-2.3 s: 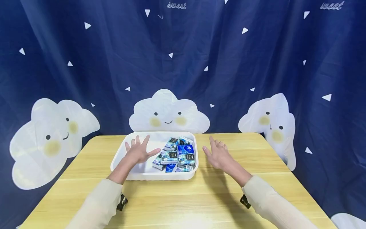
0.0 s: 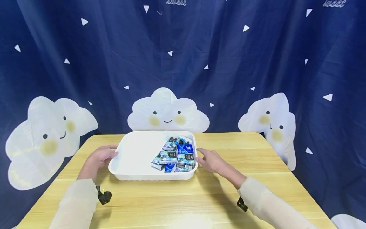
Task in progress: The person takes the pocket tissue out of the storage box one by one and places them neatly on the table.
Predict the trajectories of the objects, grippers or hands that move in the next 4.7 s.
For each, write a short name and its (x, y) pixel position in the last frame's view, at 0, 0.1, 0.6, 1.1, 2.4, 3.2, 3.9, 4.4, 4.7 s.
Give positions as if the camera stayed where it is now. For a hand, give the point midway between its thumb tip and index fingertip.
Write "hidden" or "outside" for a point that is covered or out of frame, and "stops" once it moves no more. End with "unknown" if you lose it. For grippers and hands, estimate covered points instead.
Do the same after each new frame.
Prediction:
right hand: (195, 154) (195, 154) (195, 154) (195, 154) (195, 154) (195, 154) (196, 154) (195, 152) (191, 148)

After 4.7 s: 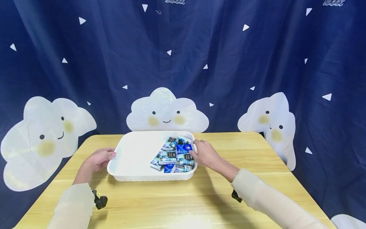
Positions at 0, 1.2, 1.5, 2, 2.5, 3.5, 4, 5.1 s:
dark blue pocket tissue pack: (184, 149) (181, 146) (181, 147) (180, 148) (179, 148) (181, 138) (198, 135) (211, 149)
right hand: (191, 148) (177, 143) (177, 146) (176, 149) (175, 151) (180, 143) (197, 138) (210, 151)

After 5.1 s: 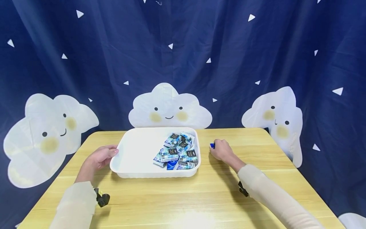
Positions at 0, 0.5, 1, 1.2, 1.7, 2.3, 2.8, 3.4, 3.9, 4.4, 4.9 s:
dark blue pocket tissue pack: (214, 146) (214, 147) (214, 150) (214, 148) (214, 149) (217, 145) (218, 145) (222, 145) (236, 144) (248, 144) (251, 144)
right hand: (213, 148) (213, 147) (212, 144) (212, 148) (215, 150) (220, 150) (216, 147) (222, 149) (238, 148) (249, 146) (253, 146)

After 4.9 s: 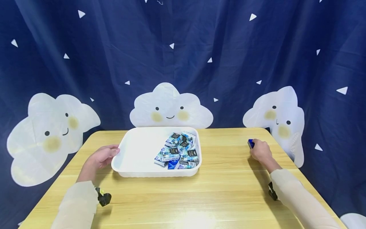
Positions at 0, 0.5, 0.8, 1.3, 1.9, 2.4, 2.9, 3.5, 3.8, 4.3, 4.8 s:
right hand: (254, 146) (254, 147) (254, 147) (249, 141) (231, 138) (213, 135) (194, 137) (178, 133) (173, 135) (170, 136) (167, 139)

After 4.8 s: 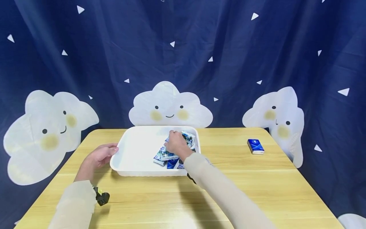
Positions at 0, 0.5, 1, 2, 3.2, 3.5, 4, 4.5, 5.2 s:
light blue patterned tissue pack: (181, 146) (181, 146) (180, 146) (180, 145) (197, 120) (212, 127) (223, 141) (222, 147) (223, 149)
right hand: (167, 139) (168, 141) (171, 142) (171, 146) (198, 126) (213, 130) (224, 144) (224, 149) (220, 142)

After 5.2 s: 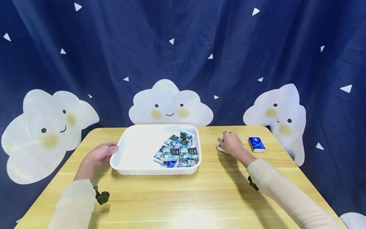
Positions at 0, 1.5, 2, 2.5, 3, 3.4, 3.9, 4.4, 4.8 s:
light blue patterned tissue pack: (224, 148) (239, 143) (242, 143) (242, 143) (243, 142) (242, 142) (242, 142) (242, 143) hidden
right hand: (221, 141) (239, 147) (243, 146) (243, 144) (243, 143) (243, 144) (243, 144) (243, 146) (236, 136)

